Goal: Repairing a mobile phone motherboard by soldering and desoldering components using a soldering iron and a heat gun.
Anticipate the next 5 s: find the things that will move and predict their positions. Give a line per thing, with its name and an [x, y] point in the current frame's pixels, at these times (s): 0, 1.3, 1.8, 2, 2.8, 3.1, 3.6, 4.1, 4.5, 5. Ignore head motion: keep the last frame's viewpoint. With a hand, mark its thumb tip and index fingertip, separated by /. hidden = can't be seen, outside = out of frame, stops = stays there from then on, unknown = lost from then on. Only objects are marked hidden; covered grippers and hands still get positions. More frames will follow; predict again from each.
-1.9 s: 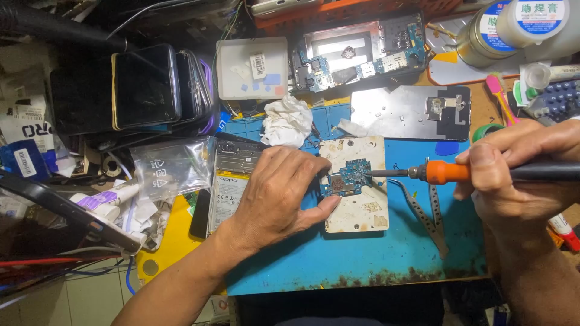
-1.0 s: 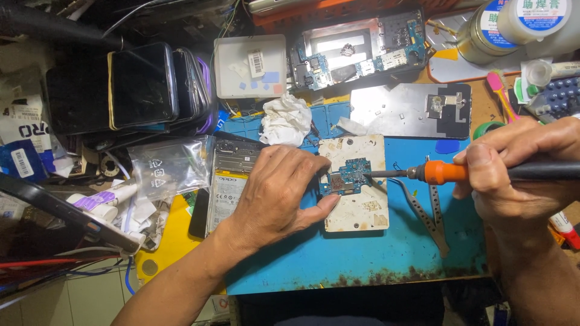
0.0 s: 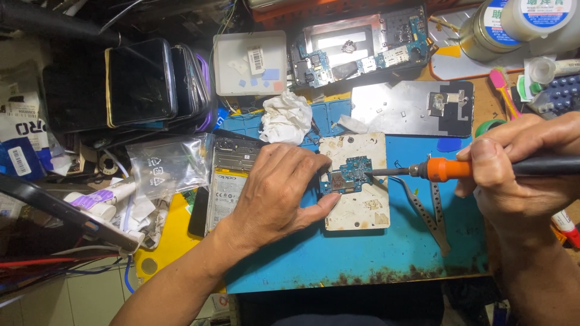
orange and black soldering iron: [461, 169] [461, 168] [460, 168] [460, 167] [461, 166] [461, 167] [455, 168] [446, 171] [446, 171] [456, 167]
right hand: [482, 133]/[496, 170] [479, 133]/[492, 168] [479, 133]/[490, 170] [480, 131]/[492, 166] [482, 129]/[507, 157] [482, 131]/[499, 166] [475, 135]/[484, 170] [459, 141]/[480, 173] [459, 139]/[480, 171] [474, 133]/[490, 174]

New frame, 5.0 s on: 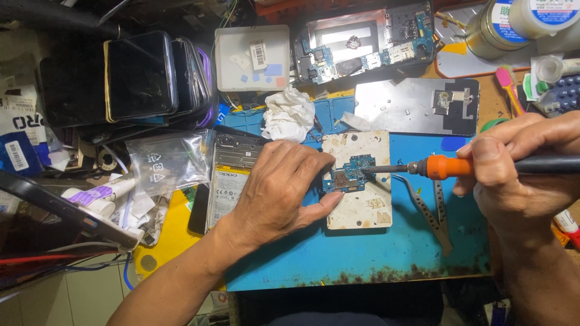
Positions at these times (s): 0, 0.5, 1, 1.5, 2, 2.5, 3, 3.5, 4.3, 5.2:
right hand: [481, 132]/[497, 174] [479, 135]/[508, 158] [494, 130]/[505, 170] [486, 132]/[517, 155] [484, 133]/[506, 177] [486, 131]/[501, 177] [472, 137]/[489, 180] [464, 147]/[500, 155] [481, 134]/[513, 157] [466, 144]/[502, 157]

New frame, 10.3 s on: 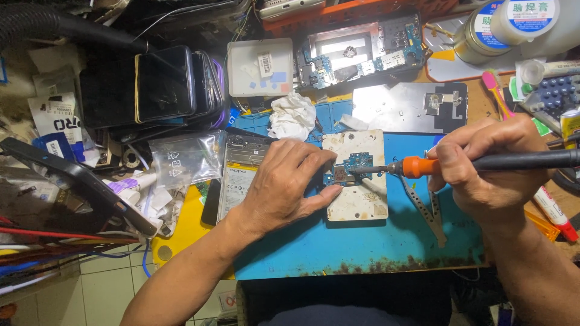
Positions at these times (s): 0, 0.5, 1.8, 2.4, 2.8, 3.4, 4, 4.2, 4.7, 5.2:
orange and black soldering iron: [434, 167] [437, 164] [441, 162] [445, 161] [446, 161] [455, 159] [445, 161] [452, 158] stops
right hand: [441, 144]/[472, 151] [443, 140]/[474, 149] [450, 132]/[479, 144] [455, 129]/[478, 148] [457, 129]/[480, 144] [469, 128]/[497, 140] [455, 131]/[481, 143] [464, 127]/[492, 141] [467, 123]/[495, 135] [468, 124]/[496, 136]

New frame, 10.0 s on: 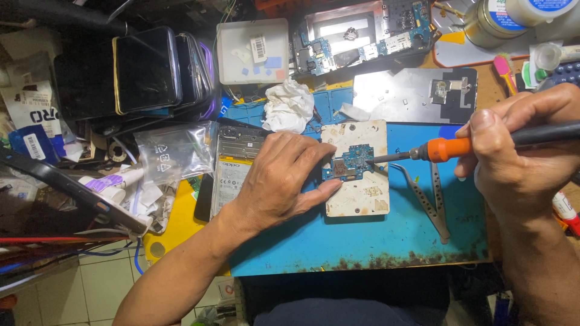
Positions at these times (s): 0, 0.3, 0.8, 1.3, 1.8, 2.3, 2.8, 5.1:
orange and black soldering iron: [462, 147] [462, 142] [464, 141] [463, 142] [462, 144] [468, 145] outside hidden
left hand: [340, 179]/[329, 152] [340, 180]/[329, 153] [340, 180]/[329, 153] [340, 180]/[329, 153] [340, 180]/[329, 151] [338, 180]/[329, 152] [332, 195]/[325, 163] [341, 174]/[336, 136]
right hand: [483, 111]/[511, 123] [483, 103]/[508, 115] [487, 104]/[511, 112] [484, 105]/[510, 113] [484, 105]/[509, 114] [492, 104]/[518, 118] outside unknown

